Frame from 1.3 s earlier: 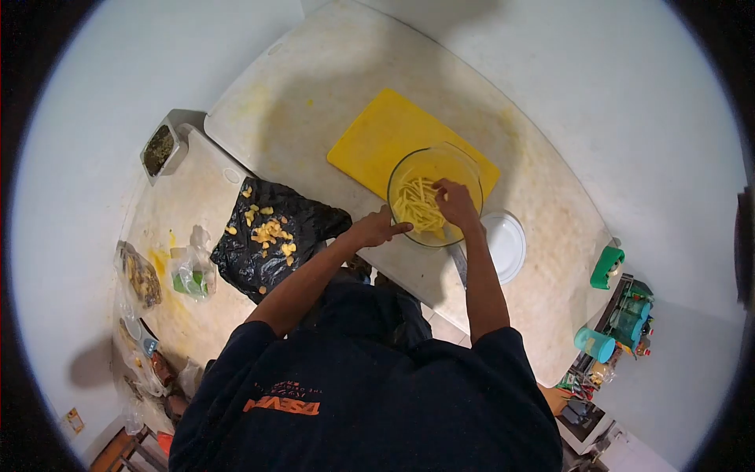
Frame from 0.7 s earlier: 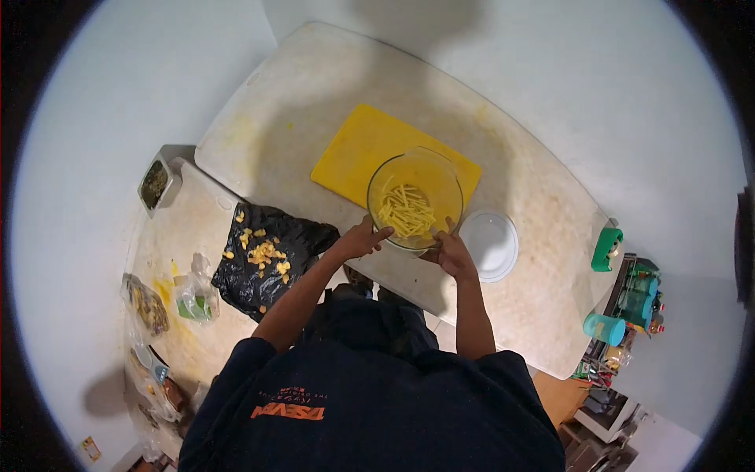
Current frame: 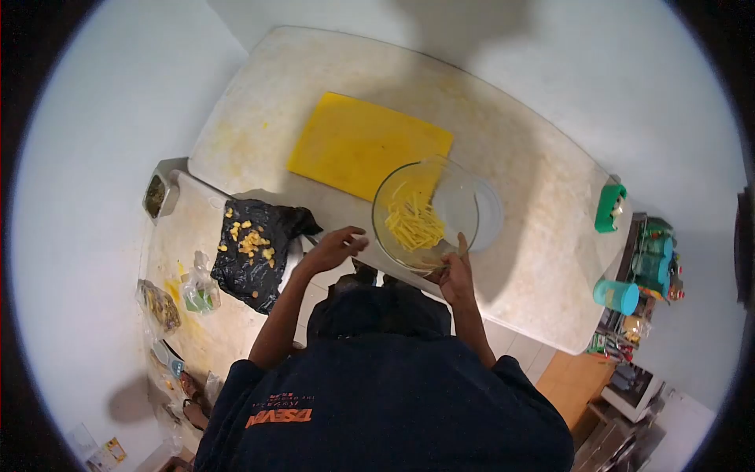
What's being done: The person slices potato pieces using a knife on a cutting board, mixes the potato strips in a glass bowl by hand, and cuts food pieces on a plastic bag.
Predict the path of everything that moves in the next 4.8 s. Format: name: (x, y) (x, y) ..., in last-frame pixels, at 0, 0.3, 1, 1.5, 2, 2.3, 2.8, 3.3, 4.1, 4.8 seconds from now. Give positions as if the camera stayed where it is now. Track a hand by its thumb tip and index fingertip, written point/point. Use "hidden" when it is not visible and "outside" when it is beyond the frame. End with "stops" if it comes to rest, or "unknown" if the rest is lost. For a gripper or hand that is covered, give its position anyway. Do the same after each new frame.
glass bowl of potato strips: (425, 216) (508, 244) (547, 242) stops
large kitchen knife: (434, 243) (434, 243) (434, 243) (433, 240) (425, 242) (403, 223) (395, 220) (399, 232) (418, 236) (431, 259)
left hand: (363, 241)/(362, 234) (359, 247)/(351, 243) (360, 249)/(348, 241) (350, 256)/(339, 248) (323, 274)/(316, 269) (284, 265)/(282, 260) (247, 245)/(233, 230) (249, 236)/(243, 227) (231, 245)/(226, 244) (231, 226)/(222, 219)
right hand: (445, 257)/(458, 235) (509, 285)/(524, 272) (539, 271)/(535, 268) (446, 270)/(454, 258) (433, 267)/(438, 259) (410, 248)/(414, 243) (396, 247)/(401, 244) (397, 257)/(403, 256) (408, 258)/(416, 253) (418, 274)/(428, 270)

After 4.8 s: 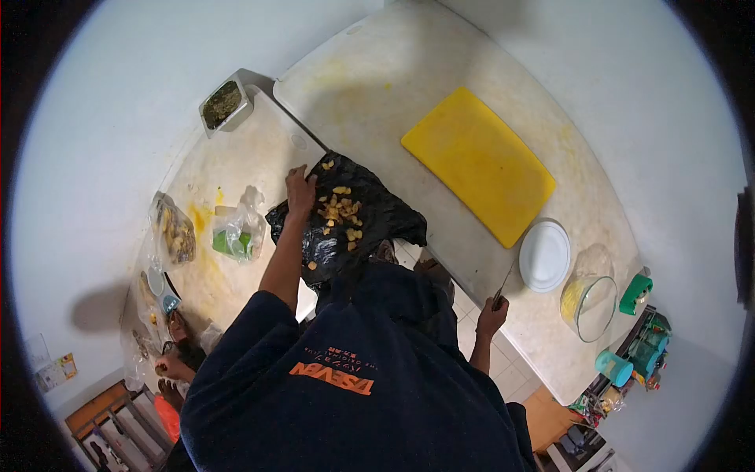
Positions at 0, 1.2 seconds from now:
large kitchen knife: (501, 287) (401, 198)
left hand: (314, 176)/(304, 163) (329, 176)/(326, 173)
right hand: (490, 298)/(498, 297) (431, 218)/(427, 208)

